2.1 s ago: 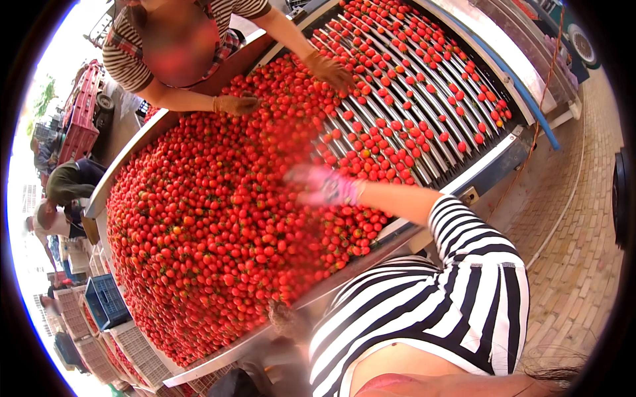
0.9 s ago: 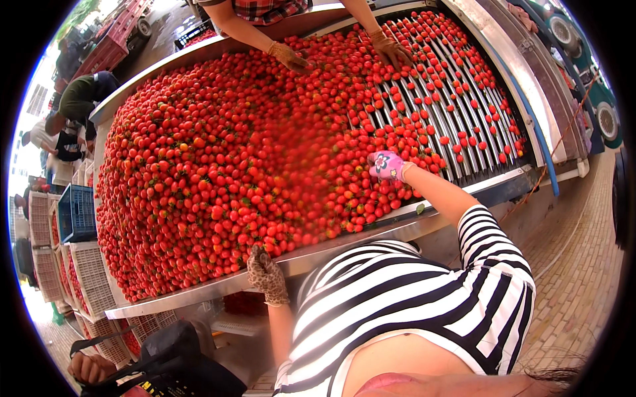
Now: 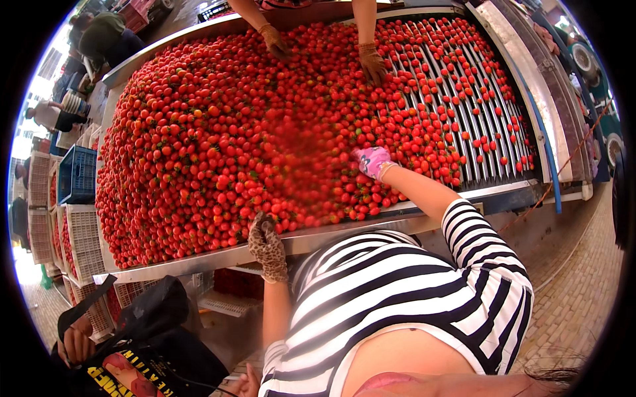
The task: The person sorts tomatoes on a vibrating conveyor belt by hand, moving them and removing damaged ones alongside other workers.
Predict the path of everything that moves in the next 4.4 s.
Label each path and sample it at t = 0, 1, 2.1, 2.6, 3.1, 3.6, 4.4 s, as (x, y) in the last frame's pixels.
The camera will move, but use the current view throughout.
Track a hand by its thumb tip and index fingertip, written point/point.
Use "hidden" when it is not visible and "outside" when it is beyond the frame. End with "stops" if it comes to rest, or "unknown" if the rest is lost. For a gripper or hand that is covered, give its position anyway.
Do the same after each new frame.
handful of cherry tomatoes: hidden (261, 131) (144, 175) (153, 183) (159, 192) stops
left hand: (266, 221)/(261, 211) (254, 105)/(264, 106) (154, 160)/(161, 159) (151, 165)/(161, 161) (157, 174)/(168, 168) stops
right hand: (362, 161)/(359, 155) (428, 144)/(442, 130) (411, 154)/(414, 135) (433, 174)/(434, 156) (427, 185)/(427, 166) (418, 179)/(421, 163) (412, 180)/(417, 165)

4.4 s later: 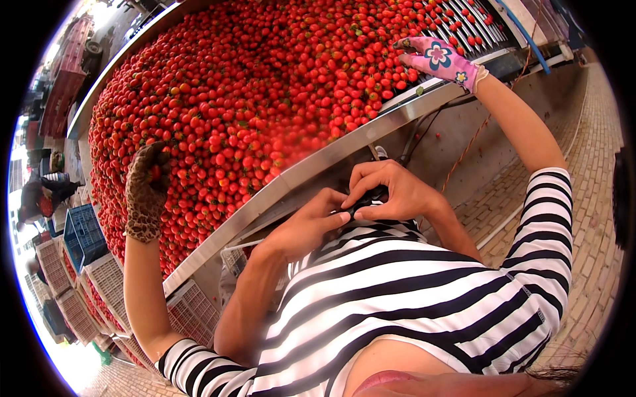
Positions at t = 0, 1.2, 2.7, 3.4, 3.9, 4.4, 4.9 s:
handful of cherry tomatoes: (156, 172) (180, 162) (301, 116) (297, 112) (285, 110) (285, 111) (306, 100)
left hand: (147, 151)/(156, 145) (174, 132)/(185, 128) (289, 103)/(302, 95) (279, 98)/(295, 92) (265, 102)/(277, 94) (266, 101)/(278, 93) (289, 87)/(307, 81)
right hand: (400, 60)/(399, 49) (433, 75)/(434, 63) (373, 120)/(370, 119) (425, 76)/(423, 41) (331, 121)/(330, 107) (378, 31)/(383, 31) (345, 30)/(349, 18)

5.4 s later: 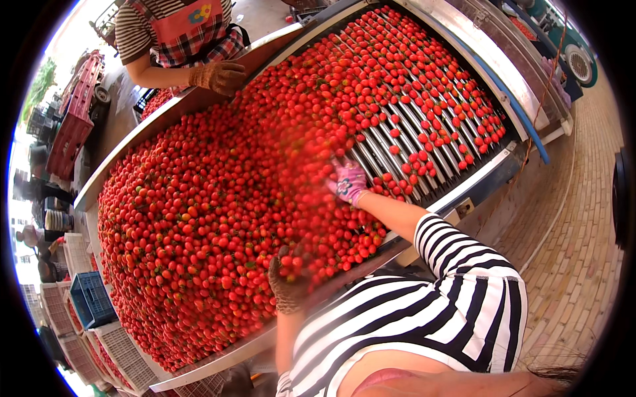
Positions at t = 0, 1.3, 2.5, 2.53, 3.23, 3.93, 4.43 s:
handful of cherry tomatoes: (292, 266) (258, 273) hidden hidden hidden hidden hidden
left hand: (272, 258)/(284, 247) (237, 271)/(241, 257) (202, 373)/(195, 374) (198, 368)/(189, 368) (236, 252)/(221, 237) (246, 251)/(238, 239) (259, 241)/(256, 229)
right hand: (325, 179)/(333, 159) (246, 241)/(238, 220) (416, 181)/(414, 144) (420, 187)/(417, 147) (312, 252)/(304, 224) (323, 200)/(329, 178) (329, 156)/(331, 150)

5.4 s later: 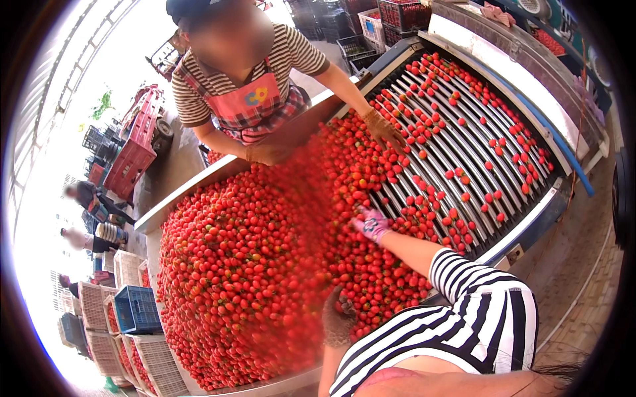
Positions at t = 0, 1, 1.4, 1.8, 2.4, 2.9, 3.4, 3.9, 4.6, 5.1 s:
handful of cherry tomatoes: (341, 307) (332, 321) (341, 308) (353, 297) (359, 301) (374, 301) (367, 308) (351, 312) (332, 320) (332, 311)
left hand: (337, 294)/(340, 288) (321, 310)/(326, 301) (332, 297)/(337, 290) (345, 283)/(352, 276) (354, 286)/(360, 281) (367, 283)/(375, 280) (352, 286)/(363, 292) (337, 297)/(345, 304) (316, 305)/(324, 309) (317, 297)/(327, 299)
right hand: (352, 222)/(360, 205) (419, 231)/(412, 218) (402, 229)/(401, 227) (405, 228)/(401, 226) (413, 270)/(414, 267) (392, 233)/(392, 227) (468, 180)/(472, 159) (423, 244)/(421, 220) (468, 148)/(477, 139) (365, 220)/(369, 197)

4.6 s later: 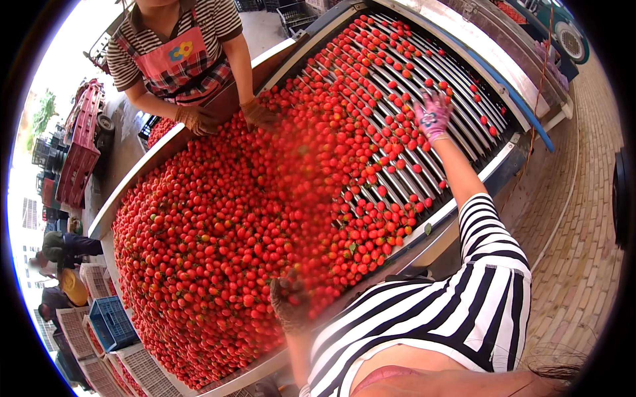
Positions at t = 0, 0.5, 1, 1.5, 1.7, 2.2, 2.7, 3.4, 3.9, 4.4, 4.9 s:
handful of cherry tomatoes: (293, 295) (291, 286) (286, 295) (290, 290) (290, 289) (310, 274) (287, 294) (272, 315) (279, 306) (275, 299) (275, 296)
left hand: (273, 281)/(282, 285) (273, 273)/(283, 274) (264, 282)/(273, 283) (270, 277)/(278, 280) (271, 275)/(281, 277) (291, 259)/(306, 249) (268, 285)/(276, 273) (249, 311)/(254, 297) (257, 299)/(263, 287) (254, 292)/(259, 282) (254, 287)/(259, 277)
right hand: (415, 102)/(424, 93) (310, 184)/(313, 160) (309, 167)/(305, 153) (353, 112)/(349, 104) (326, 128)/(321, 124) (335, 218)/(328, 201) (423, 207)/(412, 186) (291, 264)/(282, 228) (382, 175)/(386, 155) (289, 250)/(282, 229) (373, 119)/(383, 103)

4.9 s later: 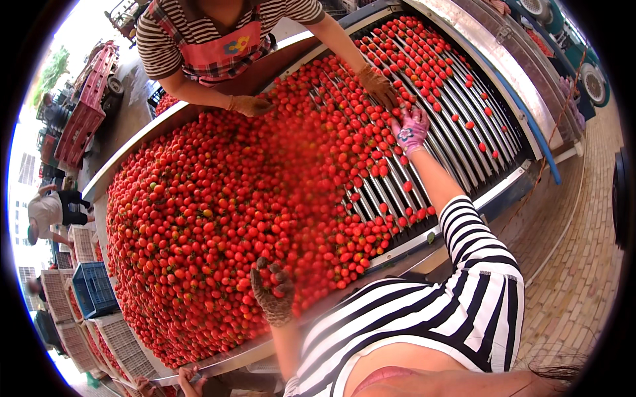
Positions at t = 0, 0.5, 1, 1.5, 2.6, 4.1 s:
handful of cherry tomatoes: (272, 283) (279, 267) (302, 259) (286, 277) (284, 275) (294, 273)
left hand: (252, 271)/(259, 262) (261, 256)/(269, 246) (283, 248)/(288, 239) (267, 270)/(272, 259) (263, 266)/(268, 257) (273, 264)/(281, 257)
right hand: (393, 120)/(405, 107) (351, 163)/(347, 158) (364, 145)/(370, 129) (321, 166)/(327, 149) (322, 221)/(318, 207) (385, 165)/(387, 166)

